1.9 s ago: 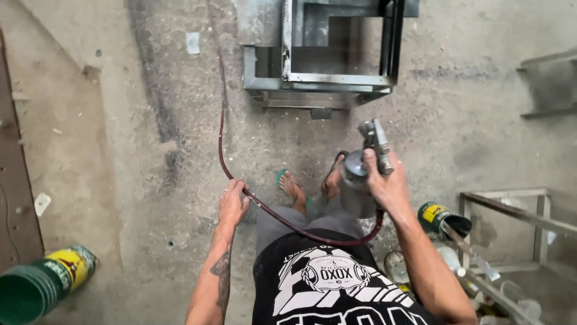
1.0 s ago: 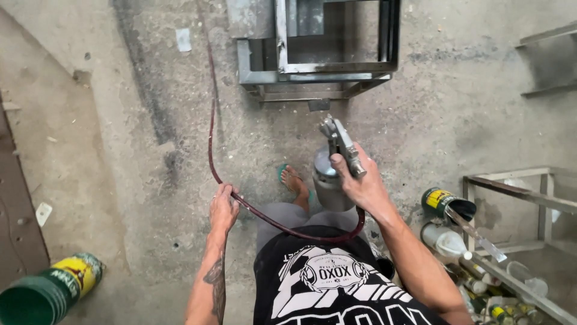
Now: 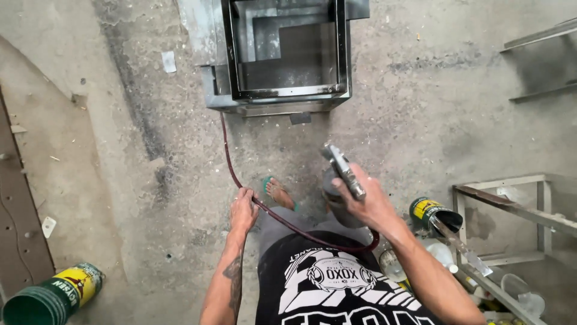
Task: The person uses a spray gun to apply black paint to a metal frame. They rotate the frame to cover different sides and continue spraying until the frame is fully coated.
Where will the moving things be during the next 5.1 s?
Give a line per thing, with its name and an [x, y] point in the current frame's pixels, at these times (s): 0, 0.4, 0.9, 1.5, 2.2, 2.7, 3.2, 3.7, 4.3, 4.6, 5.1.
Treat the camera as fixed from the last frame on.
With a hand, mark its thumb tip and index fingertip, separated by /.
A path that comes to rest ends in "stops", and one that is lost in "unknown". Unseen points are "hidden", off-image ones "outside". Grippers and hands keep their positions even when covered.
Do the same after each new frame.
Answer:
silver spray gun with paint cup: [343, 179] [351, 178] [295, 184] [420, 154] [462, 105] outside outside outside outside outside outside
dark red air hose: [258, 201] [261, 201] [235, 211] [297, 196] [349, 190] [362, 159] [408, 161] [426, 152] [438, 121] [436, 117] [438, 134]
left hand: [260, 204]/[256, 199] [261, 203]/[258, 198] [236, 214]/[234, 209] [298, 202]/[292, 193] [356, 195]/[349, 190] [360, 162]/[354, 160] [408, 165]/[402, 162] [427, 156]/[423, 153] [440, 123]/[436, 121] [436, 121]/[434, 119] [435, 138]/[433, 136]
right hand: [326, 184]/[337, 182] [334, 179]/[347, 181] [278, 193]/[290, 185] [422, 154]/[421, 158] [459, 102]/[460, 108] outside outside outside outside outside outside

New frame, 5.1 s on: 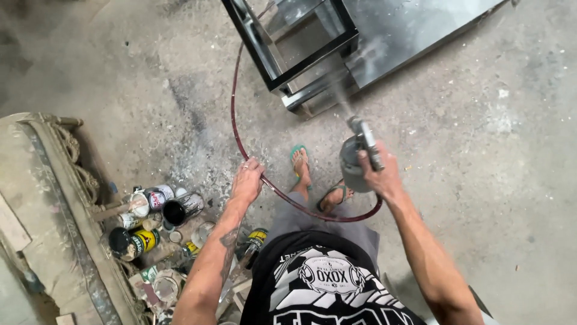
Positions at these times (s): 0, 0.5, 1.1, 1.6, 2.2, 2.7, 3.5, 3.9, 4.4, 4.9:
silver spray gun with paint cup: [361, 152] [320, 171] [318, 170] [322, 171] [325, 174] [373, 151] [253, 145] [192, 111] [171, 48] [149, 6]
dark red air hose: [266, 181] [259, 189] [258, 191] [260, 190] [265, 188] [266, 178] [201, 162] [150, 127] [135, 77] [119, 39]
left hand: [261, 179]/[262, 177] [251, 185]/[256, 183] [251, 184]/[256, 183] [254, 183]/[257, 183] [258, 182]/[261, 180] [260, 177]/[262, 174] [193, 161]/[197, 158] [144, 124]/[145, 120] [128, 73]/[132, 71] [116, 35]/[118, 31]
right hand: [354, 152]/[360, 151] [313, 176]/[322, 176] [308, 175]/[319, 175] [312, 183]/[320, 178] [315, 188]/[323, 181] [366, 150]/[374, 153] [250, 145]/[263, 146] [190, 103]/[200, 114] [173, 38]/[172, 58] [144, 1]/[148, 21]

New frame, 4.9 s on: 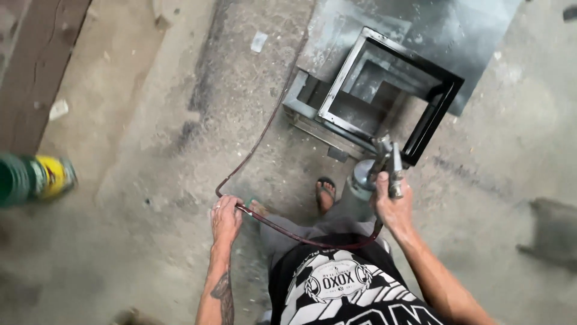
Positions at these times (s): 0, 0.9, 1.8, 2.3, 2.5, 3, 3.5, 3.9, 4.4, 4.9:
silver spray gun with paint cup: [375, 172] [282, 203] [330, 220] [329, 224] [342, 238] [340, 232] [352, 234] [332, 240] [287, 213] [285, 202]
dark red air hose: [247, 210] [168, 186] [188, 181] [189, 186] [196, 187] [196, 191] [204, 192] [197, 196] [178, 196] [176, 195]
left hand: [241, 209]/[242, 205] [165, 180]/[165, 179] [184, 180]/[183, 178] [183, 185]/[184, 182] [191, 186]/[192, 183] [192, 191]/[191, 188] [200, 192]/[199, 190] [195, 193]/[194, 191] [175, 192]/[176, 190] [173, 191]/[173, 190]
right hand: [379, 171]/[370, 184] [281, 201]/[282, 208] [338, 218]/[336, 223] [336, 218]/[344, 225] [348, 246]/[345, 240] [358, 236]/[348, 230] [381, 251]/[366, 238] [346, 248]/[335, 242] [287, 217]/[282, 217] [281, 200]/[286, 205]

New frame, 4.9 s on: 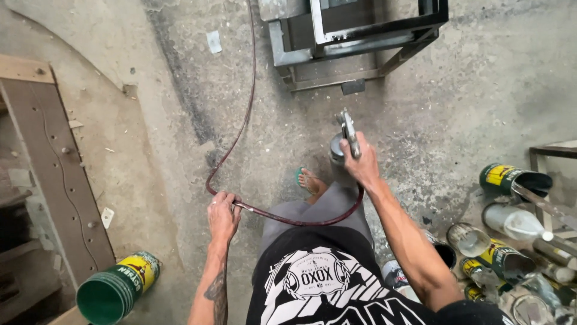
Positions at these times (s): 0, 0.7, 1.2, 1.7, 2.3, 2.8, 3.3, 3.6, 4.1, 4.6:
silver spray gun with paint cup: [345, 142] [342, 151] [323, 145] [291, 121] [226, 14] outside outside outside outside outside
dark red air hose: [244, 206] [239, 205] [225, 196] [183, 179] [96, 121] [70, 16] outside outside outside outside
left hand: [240, 205]/[239, 204] [235, 205]/[234, 204] [221, 196]/[220, 193] [176, 174]/[176, 172] [81, 107]/[75, 125] outside outside outside outside outside
right hand: [340, 142]/[347, 145] [333, 150]/[343, 150] [316, 144]/[328, 147] [284, 118]/[298, 125] [223, 7]/[230, 21] outside outside outside outside outside

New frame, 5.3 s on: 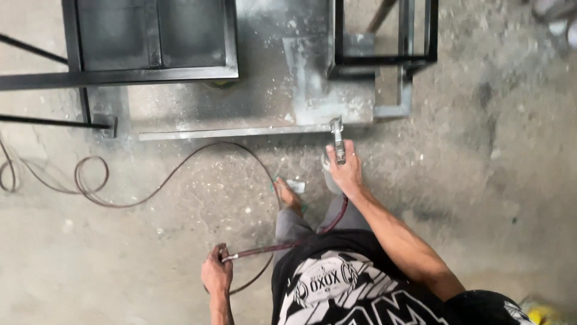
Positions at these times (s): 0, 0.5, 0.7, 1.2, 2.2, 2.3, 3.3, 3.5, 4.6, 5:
silver spray gun with paint cup: [335, 150] [347, 154] [376, 155] [398, 153] [429, 145] [430, 146] [397, 76] [391, 57] outside [384, 5]
dark red air hose: [237, 255] [217, 231] [231, 221] [245, 212] [267, 204] [265, 204] [236, 180] [229, 170] [246, 160] [240, 161]
left hand: [225, 251]/[226, 246] [206, 225]/[211, 220] [223, 217]/[227, 212] [237, 208]/[239, 204] [258, 199]/[262, 194] [254, 204]/[260, 195] [228, 175]/[234, 174] [220, 165]/[227, 164] [230, 165]/[241, 162] [230, 163]/[236, 162]
right hand: [330, 148]/[339, 148] [347, 148]/[352, 146] [381, 146]/[383, 146] [411, 140]/[409, 145] [461, 133]/[438, 141] [454, 135]/[432, 145] [386, 67]/[396, 78] [377, 52]/[388, 62] outside outside/[381, 13]

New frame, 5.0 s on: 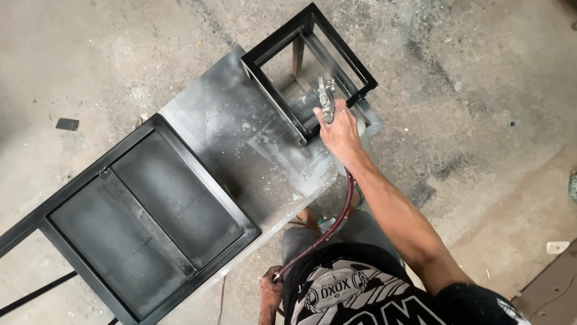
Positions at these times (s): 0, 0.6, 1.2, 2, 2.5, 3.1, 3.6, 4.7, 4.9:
silver spray gun with paint cup: [328, 107] [318, 101] [329, 105] [332, 139] [340, 150] [375, 155] [491, 128] outside outside
dark red air hose: [287, 266] [290, 265] [293, 268] [295, 274] [279, 279] [288, 271] [358, 241] [431, 102] [444, 69]
left hand: [281, 275]/[285, 269] [288, 275]/[290, 268] [294, 274]/[294, 269] [292, 282]/[294, 272] [272, 285]/[277, 279] [279, 276]/[284, 268] [350, 248]/[352, 240] [441, 112]/[440, 124] [460, 67]/[464, 78]
right hand: [316, 109]/[328, 110] [305, 104]/[317, 102] [317, 108]/[330, 107] [325, 135]/[331, 136] [329, 147]/[339, 146] [375, 144]/[379, 146] [496, 125]/[486, 122] outside outside

